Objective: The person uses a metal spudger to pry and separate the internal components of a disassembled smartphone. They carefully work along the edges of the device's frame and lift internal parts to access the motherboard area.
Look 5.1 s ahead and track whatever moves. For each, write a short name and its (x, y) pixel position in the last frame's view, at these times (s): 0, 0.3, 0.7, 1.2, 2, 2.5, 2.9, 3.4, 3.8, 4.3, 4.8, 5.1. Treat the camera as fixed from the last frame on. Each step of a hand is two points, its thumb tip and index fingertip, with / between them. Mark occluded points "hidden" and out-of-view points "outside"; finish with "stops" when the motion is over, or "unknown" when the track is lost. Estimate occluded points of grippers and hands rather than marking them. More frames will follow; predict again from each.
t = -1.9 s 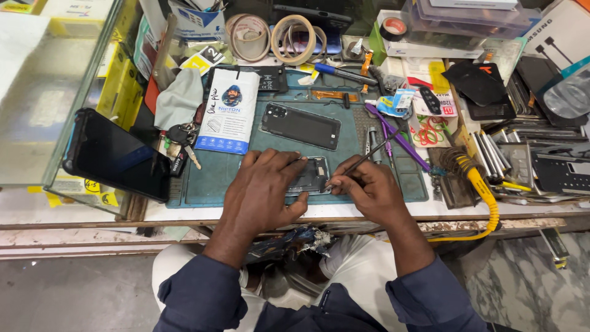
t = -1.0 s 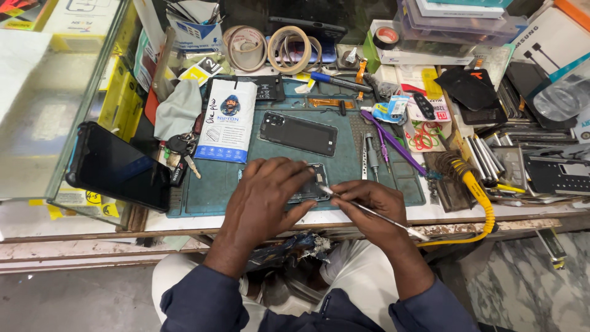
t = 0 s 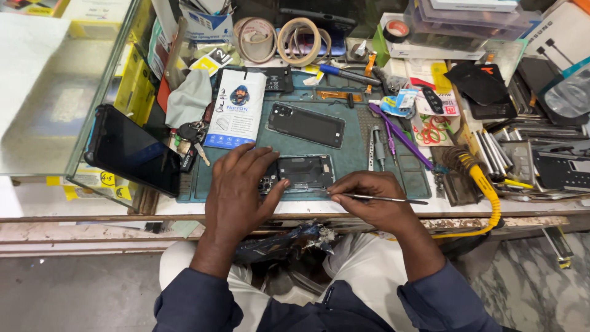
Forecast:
thin metal spudger: (373, 197) (366, 194) (369, 188) (379, 184) (351, 220) (344, 182) (352, 176) (348, 179) (351, 174) (333, 186) (317, 188) (307, 183)
left hand: (285, 182)/(273, 153) (288, 185)/(273, 154) (286, 184)/(273, 153) (288, 185)/(275, 153) (263, 165)/(265, 149) (260, 168)/(258, 152) (256, 167)/(257, 152) (256, 168)/(257, 155) (258, 167)/(258, 155) (256, 167)/(257, 155) (242, 151)/(252, 157) (231, 149)/(250, 156)
right hand: (338, 198)/(336, 192) (336, 200)/(334, 193) (333, 196)/(334, 191) (350, 183)/(352, 179) (329, 208)/(320, 203) (314, 185)/(307, 175) (317, 186)/(315, 187) (308, 188)/(307, 187) (313, 185)/(313, 186) (304, 194)/(300, 188) (286, 197)/(282, 189) (272, 193)/(271, 189)

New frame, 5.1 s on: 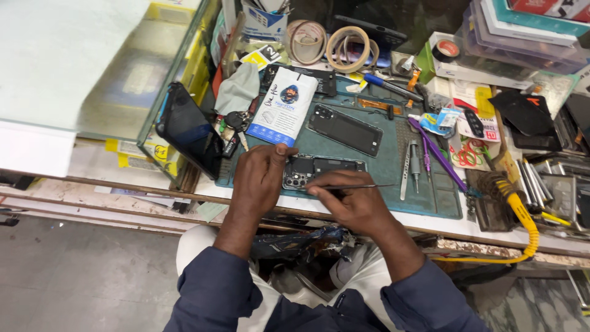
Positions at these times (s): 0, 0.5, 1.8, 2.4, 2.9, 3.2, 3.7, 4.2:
thin metal spudger: (347, 186) (335, 189) (339, 185) (338, 179) stops
left hand: (283, 141)/(292, 151) (274, 136)/(292, 149) stops
right hand: (311, 190)/(310, 187) (299, 189)/(300, 182) (301, 186)/(300, 182) (302, 180)/(300, 177) (301, 177)/(299, 173) (301, 181)/(301, 177) (303, 175)/(301, 171) (303, 180)/(303, 177)

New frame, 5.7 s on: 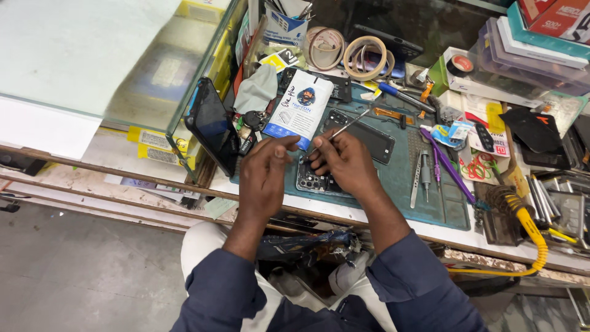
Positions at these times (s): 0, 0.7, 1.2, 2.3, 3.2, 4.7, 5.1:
thin metal spudger: (338, 132) (337, 135) (336, 127) (335, 126) (336, 129) (336, 133) (326, 139)
left hand: (282, 144)/(296, 139) (305, 192)/(290, 180) (304, 192)/(289, 178) (303, 193)/(289, 179) (303, 192)/(289, 179) (294, 201)/(285, 188) (295, 198)/(287, 186)
right hand: (319, 140)/(317, 146) (312, 148)/(310, 154) (307, 148)/(307, 154) (305, 152)/(304, 157) (309, 147)/(306, 152) (305, 154)/(304, 159) (300, 164)/(300, 169)

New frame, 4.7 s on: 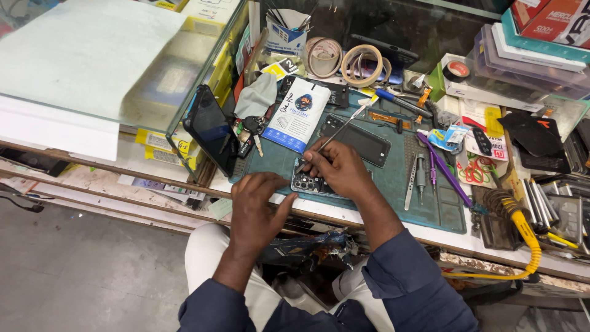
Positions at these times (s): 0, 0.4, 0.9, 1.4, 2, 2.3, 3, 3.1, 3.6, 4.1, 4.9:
thin metal spudger: (336, 133) (326, 139) (327, 139) (331, 136) (328, 137) (329, 136) (329, 136) (328, 137) (331, 134) (331, 134) (346, 135)
opened smartphone with exposed internals: (332, 181) (330, 178) (331, 178) (330, 177) (331, 177) (331, 179) (323, 183) (322, 181) (318, 182) (320, 180) (324, 180)
left hand: (294, 196)/(286, 185) (295, 194)/(288, 182) (294, 194)/(288, 182) (295, 194)/(288, 182) (295, 195)/(288, 183) (295, 195)/(288, 182) (285, 182)/(278, 182) (283, 180)/(277, 182) (287, 200)/(280, 202) (287, 180)/(280, 179) (286, 182)/(281, 179)
right hand: (307, 153)/(306, 159) (302, 163)/(301, 168) (301, 164)/(301, 168) (305, 155)/(304, 161) (302, 157)/(304, 164) (303, 157)/(302, 164) (304, 154)/(304, 159) (305, 152)/(304, 158) (307, 150)/(306, 155) (307, 150)/(307, 157) (314, 148)/(314, 151)

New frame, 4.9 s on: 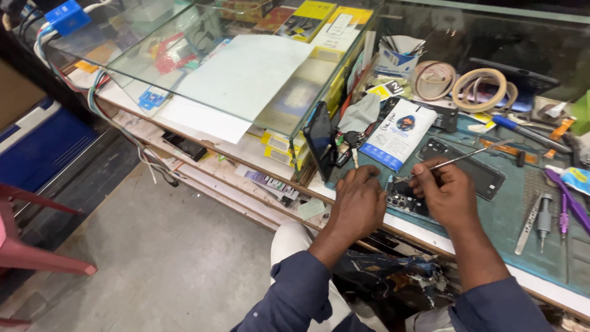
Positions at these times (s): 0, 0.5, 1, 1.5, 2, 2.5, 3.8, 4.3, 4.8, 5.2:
thin metal spudger: (455, 160) (474, 192) (461, 231) (468, 221) (472, 218) (471, 213) (542, 271) (556, 274) (514, 272) (509, 275)
opened smartphone with exposed internals: (423, 200) (426, 201) (435, 201) (439, 198) (435, 194) (433, 193) (444, 210) (452, 210) (447, 210) (448, 204)
left hand: (383, 195)/(378, 191) (388, 194)/(376, 198) (419, 188)/(414, 164) (426, 212)/(419, 168) (430, 216)/(424, 172) (430, 214)/(423, 169) (435, 228)/(436, 189) (440, 228)/(441, 188) (457, 227)/(441, 185) (458, 224)/(442, 183)
right hand: (417, 167)/(416, 171) (425, 187)/(424, 190) (437, 204)/(434, 186) (438, 193)/(445, 170) (453, 199)/(459, 182) (454, 196)/(459, 180) (509, 229)/(514, 227) (518, 231)/(519, 224) (493, 247)/(498, 237) (490, 241)/(499, 229)

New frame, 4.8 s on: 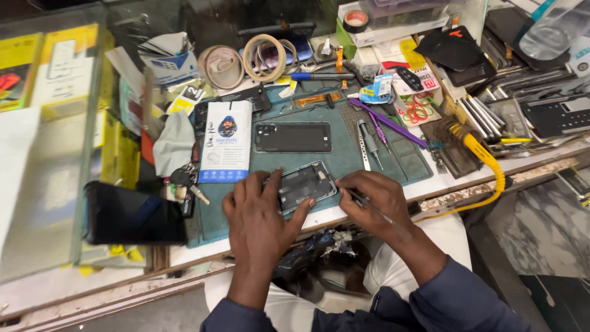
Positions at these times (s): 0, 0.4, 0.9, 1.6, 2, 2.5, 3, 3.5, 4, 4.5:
thin metal spudger: (365, 203) (363, 211) (360, 209) (356, 199) (361, 189) (366, 191) (364, 188) stops
right hand: (342, 193)/(341, 183) (338, 190)/(337, 179) (336, 189)/(335, 176) (331, 179)/(329, 168) (330, 171)/(326, 160) (334, 171)/(329, 163) (331, 168)/(325, 159) (329, 168)/(323, 162) stops

